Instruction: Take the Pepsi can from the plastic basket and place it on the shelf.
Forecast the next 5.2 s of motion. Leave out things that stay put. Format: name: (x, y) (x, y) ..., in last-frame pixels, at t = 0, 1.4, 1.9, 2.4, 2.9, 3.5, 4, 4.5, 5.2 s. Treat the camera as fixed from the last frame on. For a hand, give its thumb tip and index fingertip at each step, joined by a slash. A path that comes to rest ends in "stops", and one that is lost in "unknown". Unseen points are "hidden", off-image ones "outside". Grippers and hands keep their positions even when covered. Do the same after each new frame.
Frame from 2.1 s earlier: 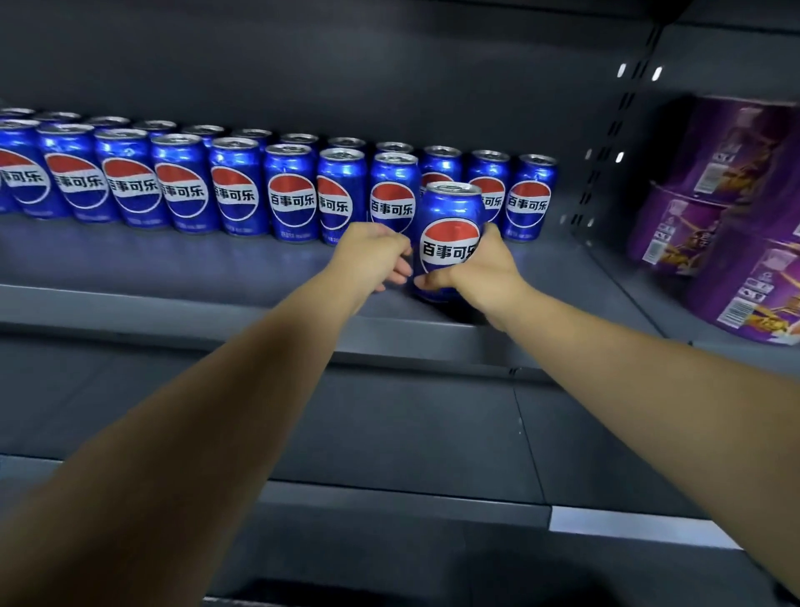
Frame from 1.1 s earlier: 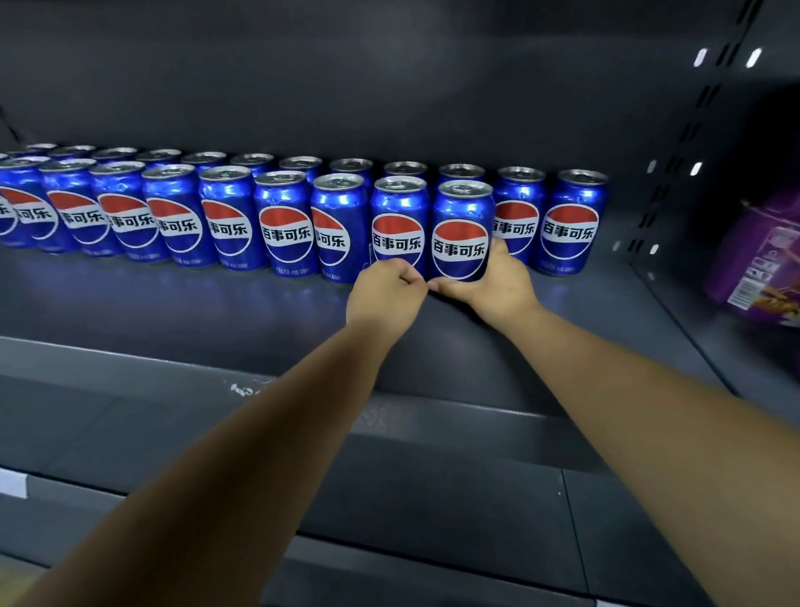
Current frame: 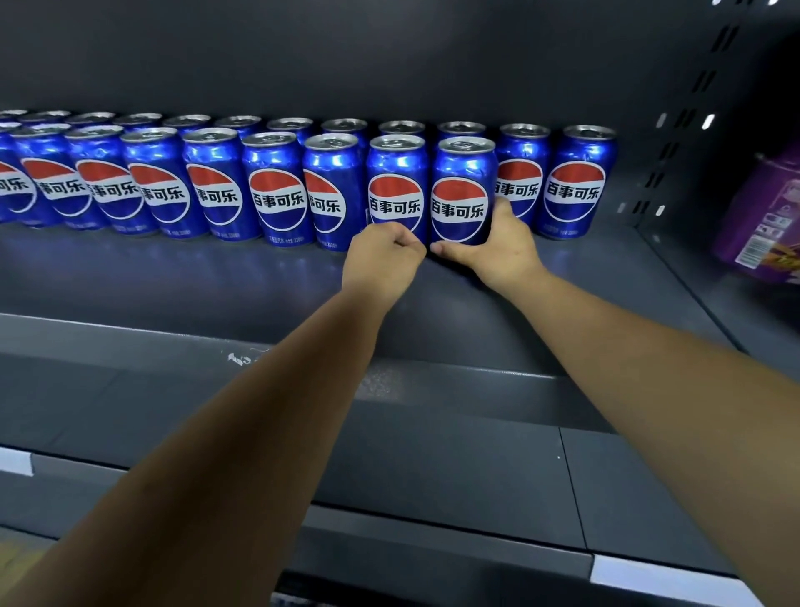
blue Pepsi can: (461, 194) (403, 232) stops
left hand: (411, 243)/(420, 251) (163, 588)/(199, 521) outside outside outside outside outside outside outside
right hand: (431, 246)/(472, 207) outside/(268, 551) outside outside outside outside outside outside outside

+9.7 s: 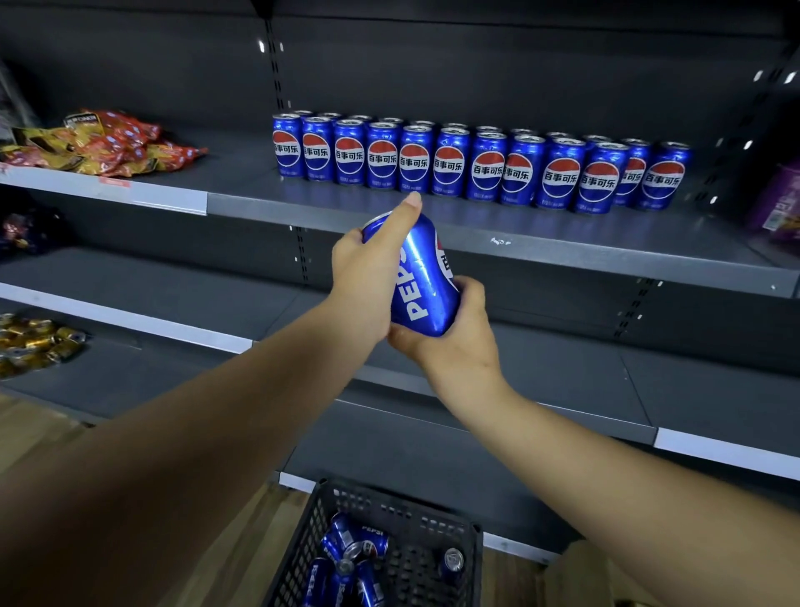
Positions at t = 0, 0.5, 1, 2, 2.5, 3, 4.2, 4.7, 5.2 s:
blue Pepsi can: (415, 273) (410, 294) (378, 307) (602, 192) (663, 197) (650, 192) (636, 182) stops
left hand: (425, 196)/(408, 230) (420, 215)/(427, 242) (398, 259)/(400, 257) (546, 193)/(556, 196) (604, 195)/(617, 196) (614, 208)/(623, 210) (623, 211)/(612, 203) (631, 218)/(629, 213) (592, 200)/(604, 203)
right hand: (377, 324)/(435, 278) (380, 334)/(384, 307) (358, 355)/(373, 317) (577, 224)/(598, 196) (637, 219)/(662, 195) (629, 215)/(659, 193) (624, 204)/(656, 192) (641, 227)/(641, 216) (595, 216)/(592, 213)

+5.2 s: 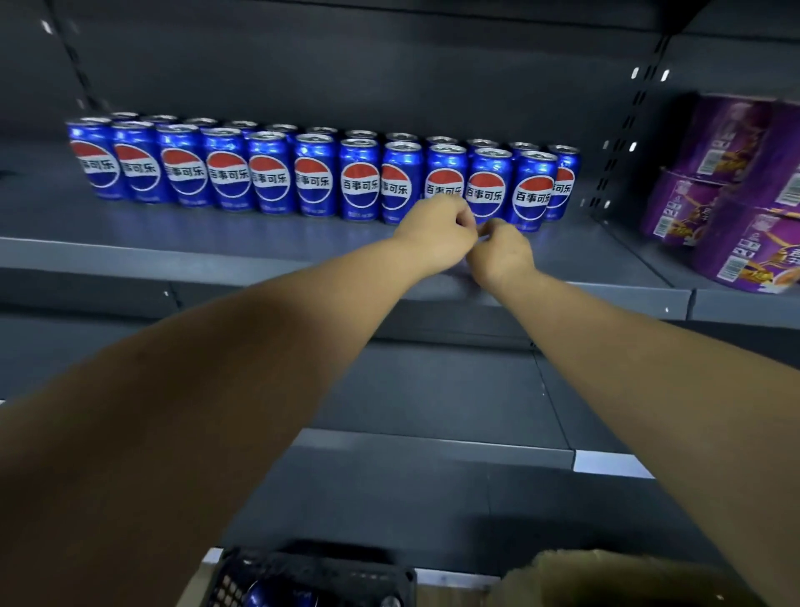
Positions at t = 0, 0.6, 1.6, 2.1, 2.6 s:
left hand: (463, 226)/(477, 230) (295, 337)/(300, 345) (268, 450)/(276, 452) (223, 505)/(235, 504) outside
right hand: (473, 243)/(473, 237) (333, 341)/(334, 316) (303, 447)/(297, 437) (274, 485)/(268, 505) (227, 602)/(226, 598)

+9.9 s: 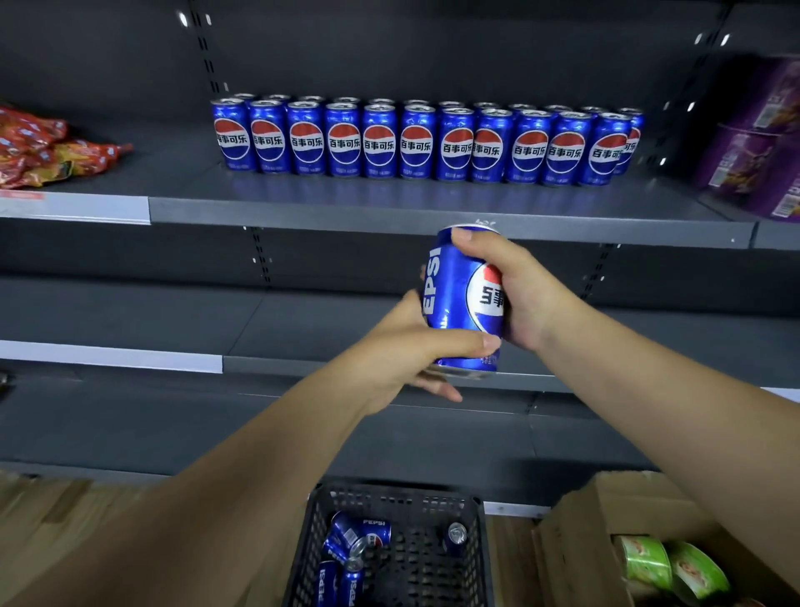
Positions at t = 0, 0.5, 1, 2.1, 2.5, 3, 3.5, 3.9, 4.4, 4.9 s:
blue Pepsi can: (464, 300) (497, 292) (482, 261) (647, 144) (659, 162) (642, 154) (640, 151) (638, 151) (637, 149) (647, 148)
left hand: (503, 353)/(476, 305) (535, 360)/(506, 315) (503, 330)/(498, 286) (572, 181)/(593, 171) (610, 188)/(628, 181) (595, 173)/(600, 177) (587, 175)/(593, 178) (587, 173)/(598, 178) (592, 164)/(590, 174) (611, 181)/(613, 182)
right hand: (438, 240)/(428, 250) (475, 276)/(501, 234) (464, 307)/(465, 280) (619, 176)/(635, 154) (633, 187)/(647, 171) (622, 182)/(636, 165) (625, 176)/(646, 165) (625, 175)/(644, 164) (626, 171)/(652, 157) (628, 172)/(669, 159)

